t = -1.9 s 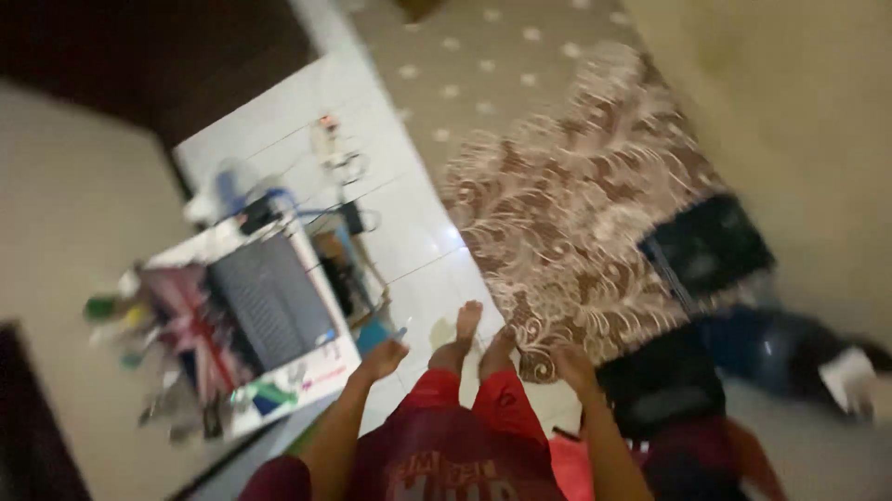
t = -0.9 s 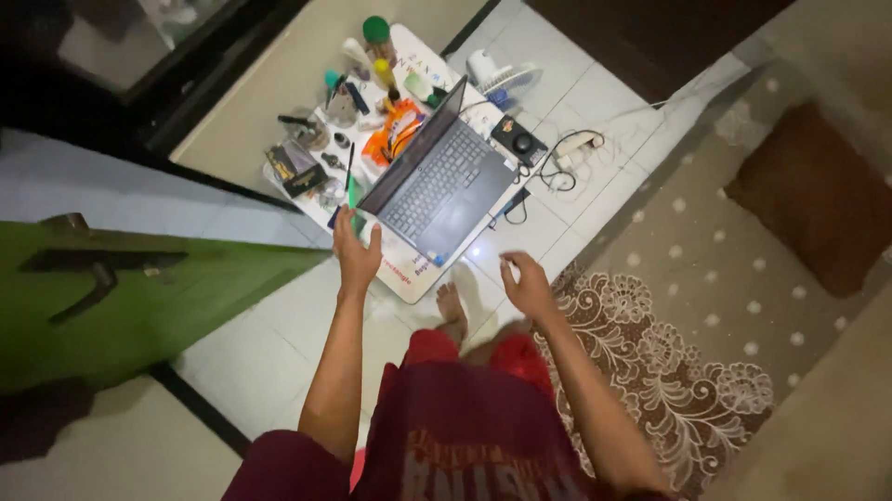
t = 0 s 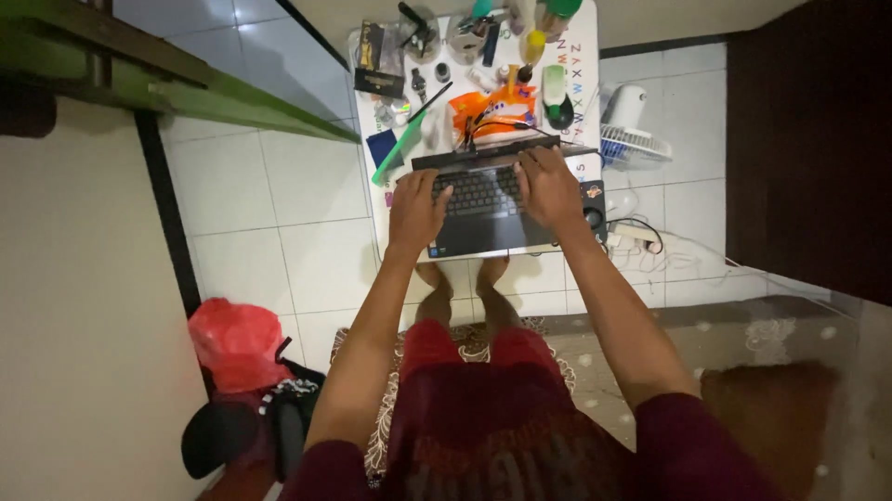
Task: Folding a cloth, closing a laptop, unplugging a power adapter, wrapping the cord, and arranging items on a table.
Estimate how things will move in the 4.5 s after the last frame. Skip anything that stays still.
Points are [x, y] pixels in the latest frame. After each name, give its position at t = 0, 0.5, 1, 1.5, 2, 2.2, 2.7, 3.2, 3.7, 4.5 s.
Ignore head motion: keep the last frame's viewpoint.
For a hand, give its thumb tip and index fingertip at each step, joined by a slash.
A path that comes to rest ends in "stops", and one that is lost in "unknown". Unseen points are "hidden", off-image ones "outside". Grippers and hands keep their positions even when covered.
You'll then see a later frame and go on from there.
left hand: [448, 188]/[436, 171] [458, 228]/[446, 217] [470, 240]/[458, 227] [471, 245]/[459, 215] [471, 238]/[444, 187] stops
right hand: [515, 167]/[519, 155] [521, 209]/[522, 199] [518, 237]/[517, 223] [509, 242]/[504, 220] [491, 221]/[488, 208] [467, 215]/[454, 196] [489, 163]/[493, 139] [461, 149]/[472, 138] [466, 139]/[469, 151] [468, 134]/[470, 149]

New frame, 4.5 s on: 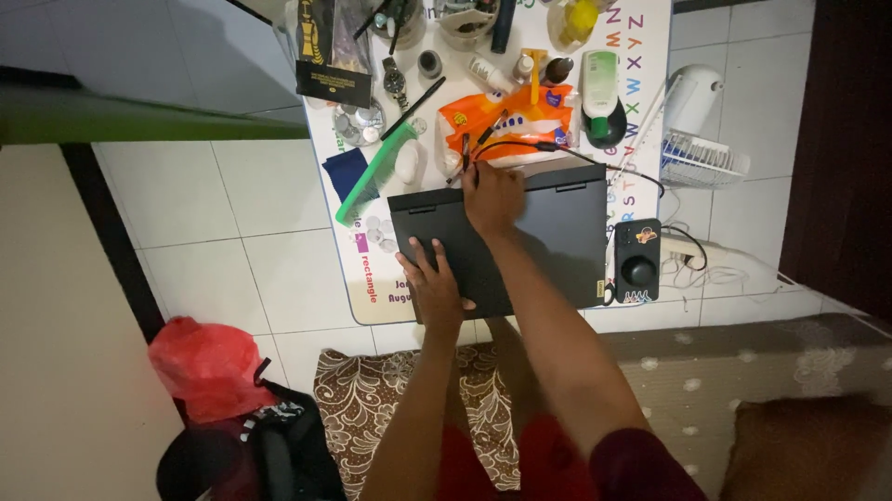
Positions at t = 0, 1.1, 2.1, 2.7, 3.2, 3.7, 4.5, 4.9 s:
black power adapter with cord: hidden hidden hidden hidden hidden [722, 318] [683, 294] [631, 268]
left hand: [474, 305]/[435, 241] [521, 206]/[492, 186] [522, 173]/[524, 166] [580, 177]/[583, 174] [708, 308]/[705, 300] [685, 416]/[674, 394] [656, 357]/[635, 361] [671, 303]/[649, 301]
right hand: [471, 165]/[474, 187] [656, 168]/[690, 158] [769, 116]/[788, 115] [655, 149]/[637, 158] [751, 305]/[741, 303] [684, 460]/[659, 464] [749, 461]/[725, 463] [682, 361]/[675, 366]

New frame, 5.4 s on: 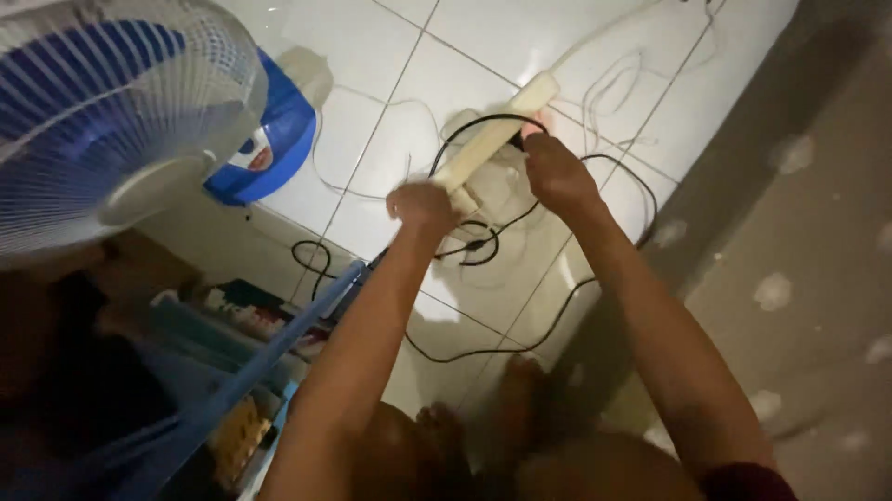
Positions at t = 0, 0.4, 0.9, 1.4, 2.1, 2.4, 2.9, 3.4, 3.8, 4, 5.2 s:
white power strip: [491, 138] [500, 124] [507, 135] [520, 130] [508, 140] [506, 138] [509, 142] [512, 143] [512, 142] [507, 139] [520, 148]
left hand: [460, 219]/[431, 207] [475, 173]/[461, 144] [485, 159]/[473, 143] [520, 158]/[492, 134] [500, 167]/[486, 138] [502, 165]/[486, 139] [500, 168]/[484, 139] [500, 170]/[485, 144] [501, 168]/[483, 142] [498, 168]/[481, 142] [514, 173]/[493, 149]
right hand: [529, 157]/[530, 131] [510, 143]/[523, 133] [550, 120]/[563, 118] [524, 147]/[547, 142] [503, 158]/[517, 168] [509, 163]/[524, 176] [513, 164]/[524, 177] [510, 162]/[524, 178] [515, 164]/[528, 178] [518, 161]/[529, 178] [522, 169]/[537, 168]

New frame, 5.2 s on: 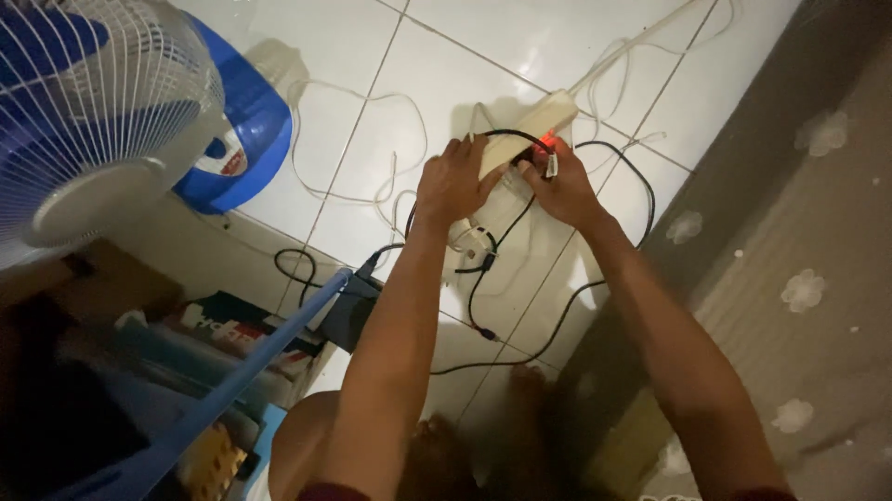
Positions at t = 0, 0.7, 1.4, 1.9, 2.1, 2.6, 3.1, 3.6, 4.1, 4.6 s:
black power adapter with cord: [350, 313] [350, 313] [350, 313] [350, 313] [350, 313] [350, 313] [350, 313] [323, 303] [331, 316] hidden
white power strip: [513, 141] [510, 136] [508, 128] [472, 153] [478, 159] [490, 139] [471, 145] stops
left hand: [506, 167]/[484, 142] [505, 161]/[483, 139] [505, 157]/[477, 134] [489, 126]/[455, 135] [502, 140]/[464, 154] [508, 130]/[475, 132] [383, 165]/[370, 172] [381, 323]/[333, 301] [392, 341]/[331, 312] outside
right hand: [515, 163]/[532, 161] [544, 177]/[552, 159] [546, 163]/[539, 151] [512, 171]/[508, 157] [506, 184]/[508, 180] [558, 157]/[560, 160] [432, 218]/[429, 217] [429, 269]/[445, 271] [435, 263]/[451, 272] [486, 393]/[502, 401]

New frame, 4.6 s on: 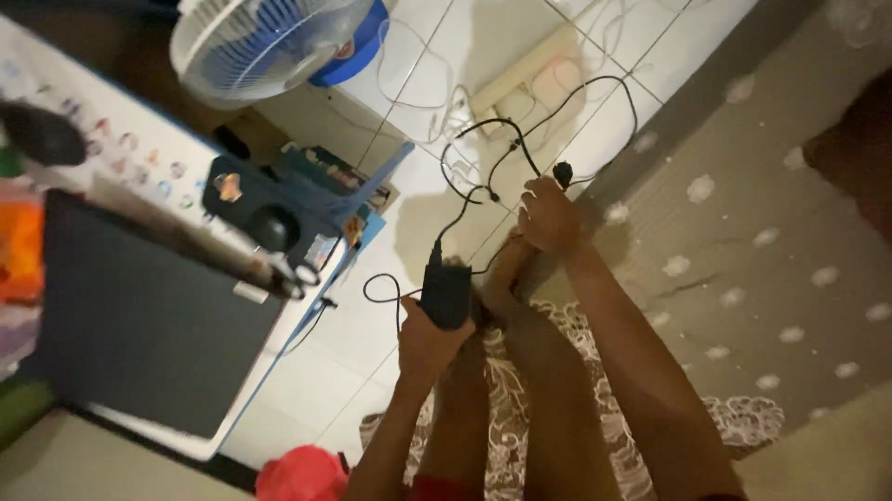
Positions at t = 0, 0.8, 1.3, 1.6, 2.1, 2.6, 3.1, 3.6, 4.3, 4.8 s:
right hand: [520, 195]/[525, 201] [558, 497]/[600, 394] unknown

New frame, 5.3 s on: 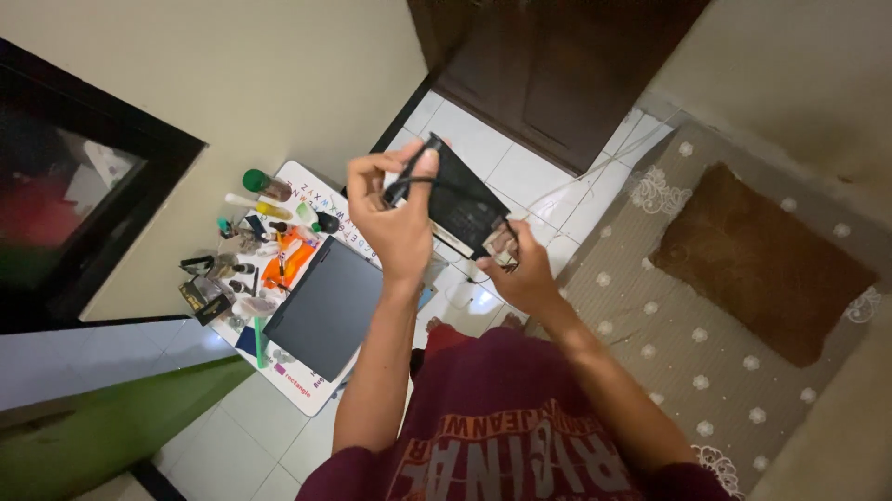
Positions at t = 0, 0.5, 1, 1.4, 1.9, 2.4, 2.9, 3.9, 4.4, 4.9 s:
black power adapter with cord: [457, 199] [465, 207] [494, 210] [481, 219] [470, 233] [480, 231] [431, 206] [480, 262] [469, 229] [436, 224]
left hand: [436, 152]/[403, 170] [435, 207]/[426, 192] [526, 244]/[499, 187] [490, 221]/[485, 208] [489, 235]/[467, 218] [489, 237]/[482, 222] [397, 181]/[390, 174] [500, 237]/[484, 245] [495, 241]/[465, 235] [418, 198]/[421, 201]
right hand: [467, 257]/[494, 234] [493, 206]/[526, 241] [499, 176]/[521, 230] [463, 207]/[489, 227] [461, 219]/[479, 212] [465, 197]/[487, 228] [457, 263]/[462, 241] [510, 201]/[510, 225] [500, 209]/[481, 199] [467, 255]/[460, 231]

